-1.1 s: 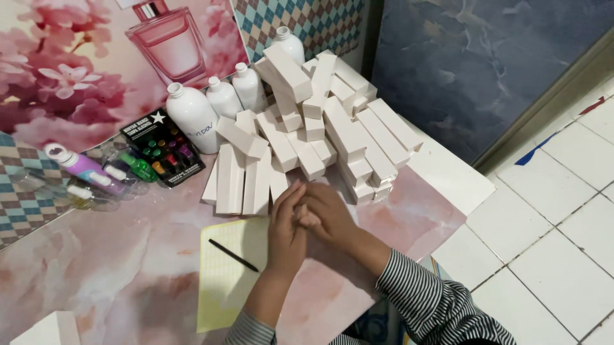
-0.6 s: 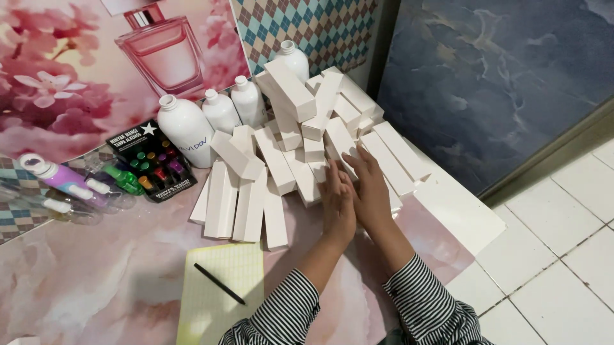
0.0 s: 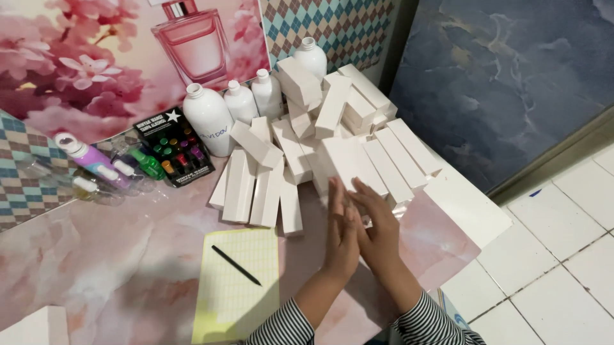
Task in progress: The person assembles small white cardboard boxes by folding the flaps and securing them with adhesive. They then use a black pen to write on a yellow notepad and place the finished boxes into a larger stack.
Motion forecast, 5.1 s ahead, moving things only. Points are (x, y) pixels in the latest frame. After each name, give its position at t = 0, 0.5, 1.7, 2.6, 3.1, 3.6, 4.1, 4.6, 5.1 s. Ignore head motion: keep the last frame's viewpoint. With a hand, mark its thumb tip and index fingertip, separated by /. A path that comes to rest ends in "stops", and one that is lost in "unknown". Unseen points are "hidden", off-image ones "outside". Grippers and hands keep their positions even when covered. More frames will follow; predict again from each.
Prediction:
small white cardboard box: (343, 172) (173, 285) (138, 272) (176, 253) (136, 299) (162, 306) (172, 261) (150, 304) (164, 292)
left hand: (352, 210)/(337, 179) (174, 260)/(150, 251) (158, 253)/(180, 237) (122, 266)/(164, 246) (140, 257)/(166, 243) (156, 267)/(171, 238) (144, 252)/(164, 240) (148, 250)/(176, 238) (147, 256)/(180, 234)
right hand: (350, 210)/(349, 193) (202, 331)/(195, 306) (146, 317)/(139, 293) (204, 245)/(223, 218) outside/(138, 320) (183, 278)/(182, 249) (194, 274)/(208, 235) (178, 282)/(156, 274) (168, 273)/(174, 249)

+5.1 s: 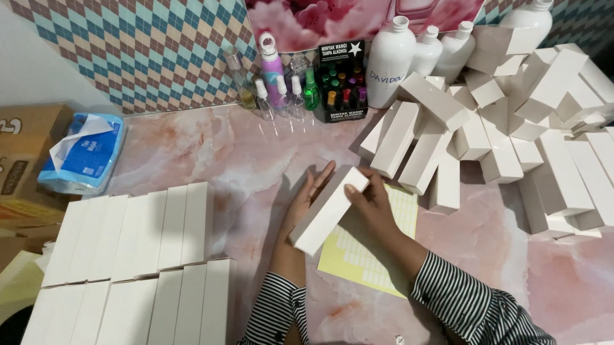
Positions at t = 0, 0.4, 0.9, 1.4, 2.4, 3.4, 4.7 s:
small white cardboard box: (329, 210) (319, 185) (331, 213) (339, 210) (336, 199) (313, 192) (333, 207)
left hand: (305, 173)/(332, 165) (279, 169)/(302, 160) (327, 181)/(325, 157) (319, 177)/(332, 164) (336, 190)/(341, 176) (294, 171)/(315, 164) (337, 188)/(347, 179)
right hand: (335, 194)/(341, 174) (330, 215)/(346, 186) (334, 204)/(342, 170) (350, 186)/(355, 175) (341, 198)/(361, 157) (319, 232)/(312, 190) (342, 198)/(361, 159)

